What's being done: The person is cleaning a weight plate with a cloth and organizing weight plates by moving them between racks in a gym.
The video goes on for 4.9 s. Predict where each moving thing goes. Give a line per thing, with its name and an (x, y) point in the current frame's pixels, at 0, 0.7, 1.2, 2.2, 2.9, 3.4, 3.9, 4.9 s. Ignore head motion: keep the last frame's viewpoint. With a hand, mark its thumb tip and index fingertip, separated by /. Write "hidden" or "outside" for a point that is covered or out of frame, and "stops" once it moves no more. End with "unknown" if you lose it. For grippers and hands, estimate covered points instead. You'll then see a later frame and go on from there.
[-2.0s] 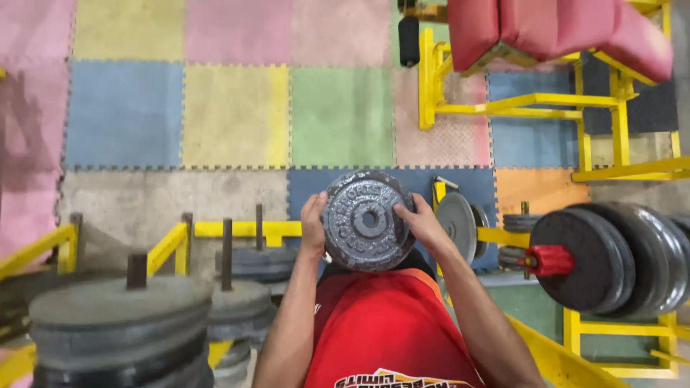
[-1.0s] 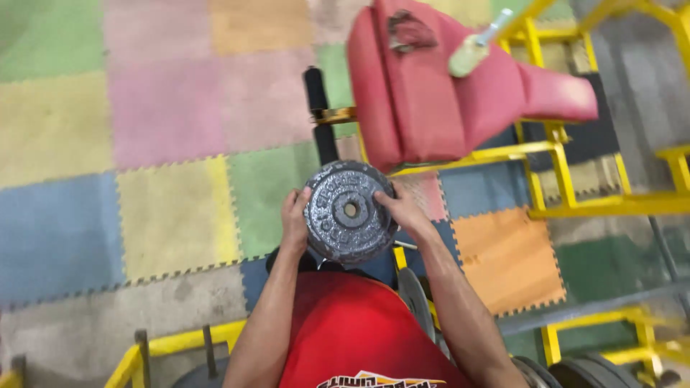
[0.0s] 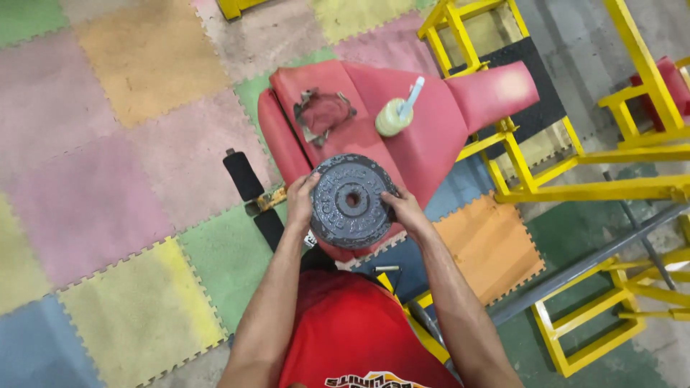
gray cast-iron weight plate: (353, 200) (351, 186) (351, 187) (352, 186) stops
dirty reddish cloth: (323, 114) (323, 114) (324, 114) (343, 197) (367, 183) (330, 175) (357, 181) (332, 175)
left hand: (316, 174)/(323, 179) (321, 183)/(317, 186) (326, 198)/(317, 205) (310, 214)/(324, 199) (340, 219)/(319, 222) (367, 206)/(325, 226) (363, 204)/(325, 226) (358, 211)/(325, 226)
right hand: (383, 192)/(382, 187) (365, 156)/(370, 137) (339, 130)/(328, 108) (349, 208)/(335, 189) (387, 193)/(369, 180) (349, 189)/(328, 184) (373, 183)/(354, 172) (344, 183)/(327, 170)

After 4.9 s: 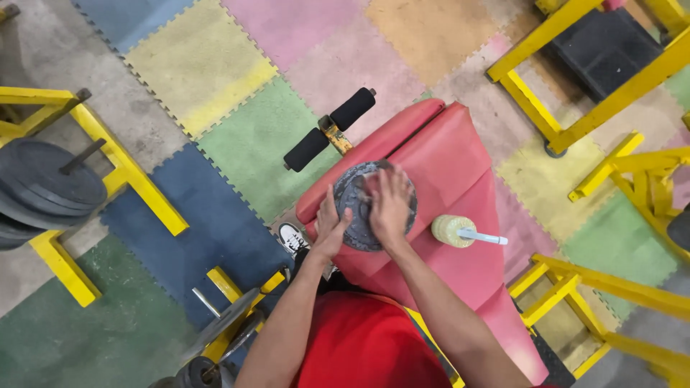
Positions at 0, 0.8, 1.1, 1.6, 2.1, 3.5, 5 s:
gray cast-iron weight plate: (372, 205) (377, 207) (377, 205) (386, 206) (407, 183) (376, 210) (374, 210)
dirty reddish cloth: (378, 183) (411, 228) (411, 231) (417, 241) (426, 228) (365, 180) (361, 188)
left hand: (351, 210)/(327, 186) (367, 196)/(336, 175) (383, 193)/(346, 159) (391, 168)/(371, 159) (406, 139)/(397, 134) (346, 200)/(333, 182) (340, 197)/(334, 182)
right hand: (376, 192)/(384, 171) (416, 225)/(426, 213) (401, 219)/(417, 215) (413, 222)/(423, 223) (414, 223)/(434, 211) (357, 200)/(371, 169) (362, 202)/(360, 177)

